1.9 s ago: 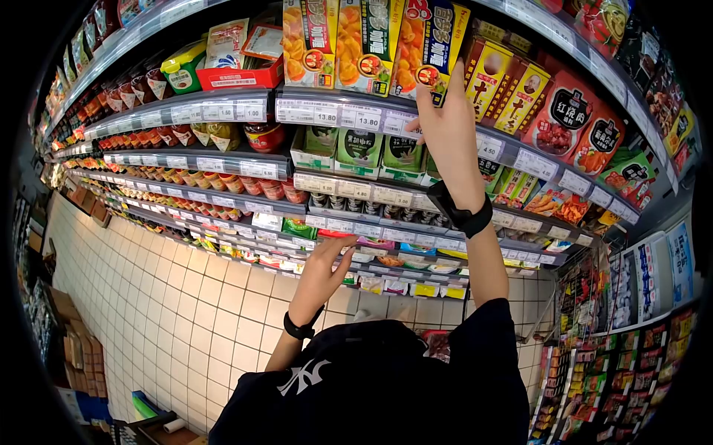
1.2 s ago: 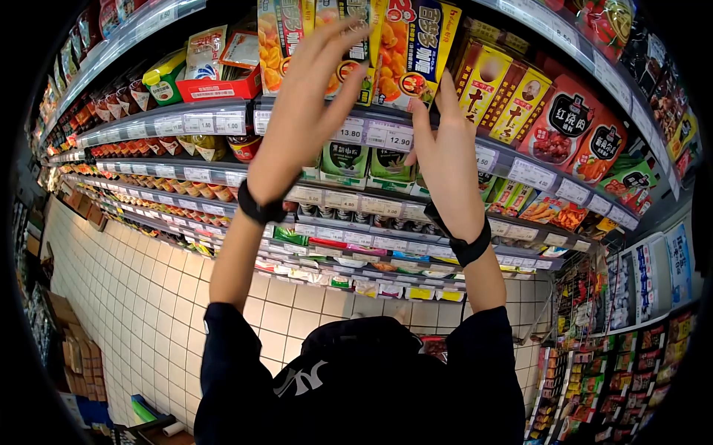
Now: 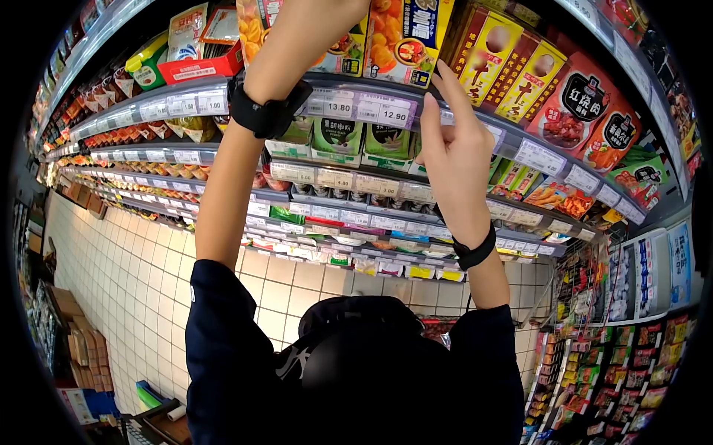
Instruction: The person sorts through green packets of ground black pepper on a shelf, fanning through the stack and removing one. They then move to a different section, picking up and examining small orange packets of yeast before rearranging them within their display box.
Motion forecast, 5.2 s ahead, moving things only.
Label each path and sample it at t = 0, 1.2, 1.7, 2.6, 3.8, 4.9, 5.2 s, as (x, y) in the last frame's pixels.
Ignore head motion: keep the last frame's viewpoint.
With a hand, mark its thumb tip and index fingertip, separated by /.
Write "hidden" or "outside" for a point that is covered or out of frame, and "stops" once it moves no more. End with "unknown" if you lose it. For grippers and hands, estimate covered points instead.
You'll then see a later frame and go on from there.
yellow and blue curry box: (407, 33) hidden hidden (419, 16) stops
small orange and white yeast packet: (223, 27) hidden hidden hidden (205, 27) (176, 26) (150, 101)
left hand: outside (263, 299)/(260, 281) (290, 380)/(283, 352) (241, 331)/(227, 285) (150, 145)/(158, 123) (170, 53)/(171, 34) (153, 74)/(146, 68)
right hand: (428, 100)/(441, 65) (385, 296)/(395, 274) (283, 358)/(265, 334) (219, 329)/(223, 266) (204, 40)/(212, 12) (167, 24)/(170, 20) (144, 114)/(151, 70)

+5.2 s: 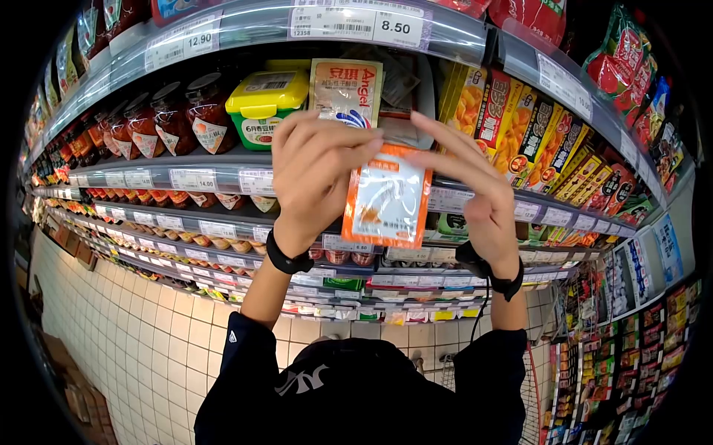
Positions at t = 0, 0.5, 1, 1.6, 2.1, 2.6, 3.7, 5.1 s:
small orange and white yeast packet: (388, 196) (394, 214) (397, 214) (381, 266) (361, 285) (369, 262) (401, 240) (464, 155)
left hand: (363, 150)/(376, 143) (370, 185)/(384, 171) (361, 180)/(383, 171) (367, 260)/(360, 242) (350, 279)/(341, 272) (355, 267)/(346, 257) (347, 163)/(354, 156) (395, 85)/(390, 75)
right hand: (415, 221)/(409, 158) (414, 208)/(415, 175) (418, 205)/(418, 189) (394, 254)/(401, 250) (361, 284)/(368, 277) (377, 269)/(376, 253) (405, 243)/(408, 226) (475, 166)/(493, 147)

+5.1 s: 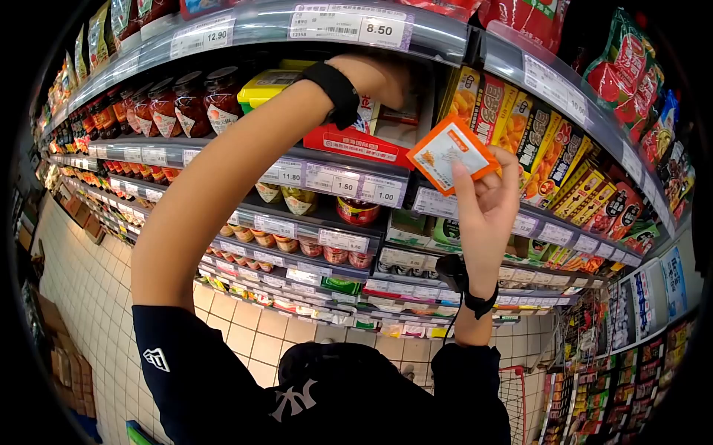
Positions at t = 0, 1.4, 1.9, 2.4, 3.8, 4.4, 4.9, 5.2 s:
small orange and white yeast packet: (451, 155) (406, 103) (403, 117) stops
gold Angel yeast packet: hidden hidden hidden (373, 75) (304, 144) (360, 84) (336, 84) (338, 77)
left hand: (396, 89)/(393, 81) (294, 40)/(323, 21) (340, 44)/(350, 47) (317, 81)/(326, 53) (286, 97)/(304, 68) (281, 84)/(290, 67) (325, 120)/(344, 92) (354, 147)/(369, 117)
right hand: (459, 164)/(480, 148) (418, 92)/(420, 92) (414, 82)/(411, 81) (430, 91)/(422, 79) (371, 155)/(375, 127) (397, 95)/(408, 91) (368, 112)/(381, 112) (413, 80)/(412, 79)

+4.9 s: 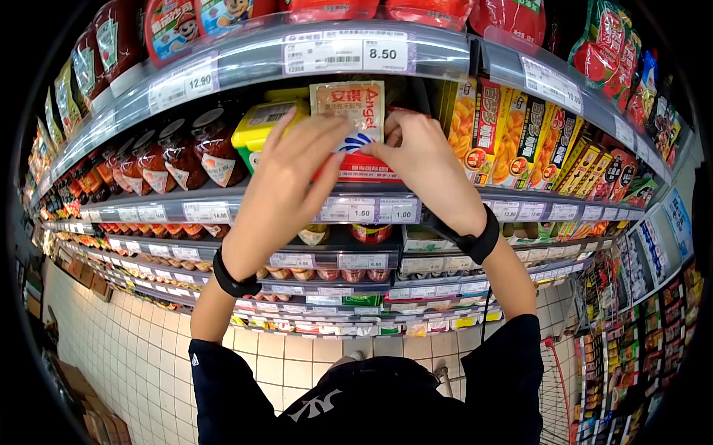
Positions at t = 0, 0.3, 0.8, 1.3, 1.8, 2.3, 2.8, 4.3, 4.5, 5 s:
small orange and white yeast packet: (403, 138) (403, 138) (403, 138) (403, 138) (403, 138) (403, 138) (403, 138) hidden hidden (401, 120)
gold Angel yeast packet: hidden hidden hidden hidden hidden (365, 99) (399, 104) (348, 117) (353, 115) (361, 121)
left hand: (335, 154)/(349, 122) (367, 176)/(376, 142) (372, 168)/(385, 135) (373, 173)/(389, 136) (377, 175)/(385, 136) (358, 169)/(352, 154) (351, 152)/(334, 165) (362, 141)/(351, 145) (362, 131)/(356, 119) (356, 130)/(363, 97)
right hand: (373, 136)/(383, 133) (412, 96)/(410, 94) (377, 62)/(368, 55) (387, 64)/(375, 54) (392, 82)/(376, 66) (414, 85)/(408, 73) (440, 87)/(443, 72) (397, 139)/(394, 131) (391, 135)/(395, 126) (410, 119)/(402, 95)

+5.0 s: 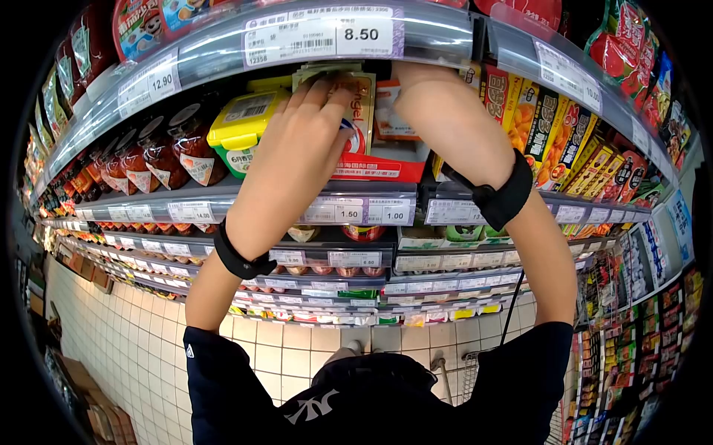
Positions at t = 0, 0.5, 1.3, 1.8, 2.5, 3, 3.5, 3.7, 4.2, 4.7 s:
small orange and white yeast packet: (392, 111) (390, 78) (388, 127) (395, 120) stops
gold Angel yeast packet: (345, 113) (372, 121) (347, 119) (333, 124) stops
left hand: (341, 123)/(348, 86) (381, 128)/(392, 109) (369, 124)/(376, 99) (356, 90)/(374, 69) (370, 51)/(369, 40) (381, 58)/(382, 50) stops
right hand: (402, 111)/(393, 83) (409, 108)/(415, 102) (399, 105)/(393, 89) (424, 148)/(415, 132) (401, 206)/(398, 155) stops

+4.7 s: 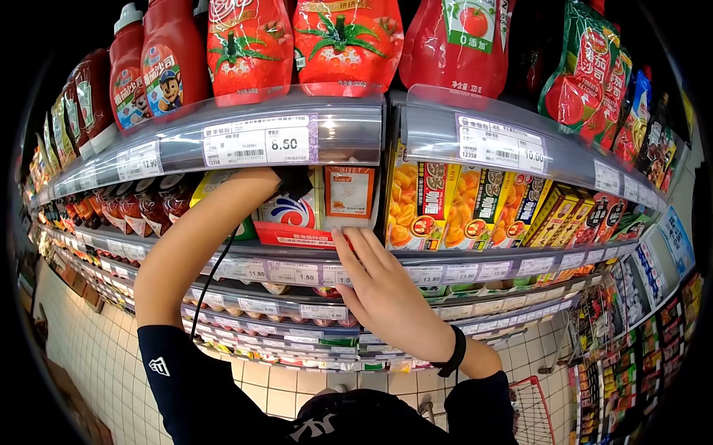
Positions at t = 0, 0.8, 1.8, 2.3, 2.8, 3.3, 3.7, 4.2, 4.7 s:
small orange and white yeast packet: (349, 191) (349, 191) (347, 193) (343, 216) (341, 223) (342, 231) (346, 235) (344, 239) (357, 239)
left hand: (340, 131)/(346, 123) (338, 132)/(344, 123) (343, 135)/(352, 123) (318, 191)/(346, 168) (314, 240)/(338, 226) (312, 246)/(340, 233) (296, 228)/(322, 220) (298, 251)/(314, 239) (304, 256)/(318, 198)
right hand: (342, 284)/(341, 231) (342, 283)/(340, 231) (371, 197)/(366, 167) (370, 245)/(362, 227) (371, 261)/(373, 235) (366, 248)/(370, 210) (381, 236)/(370, 214) (380, 216)/(365, 193) (393, 200)/(372, 181)

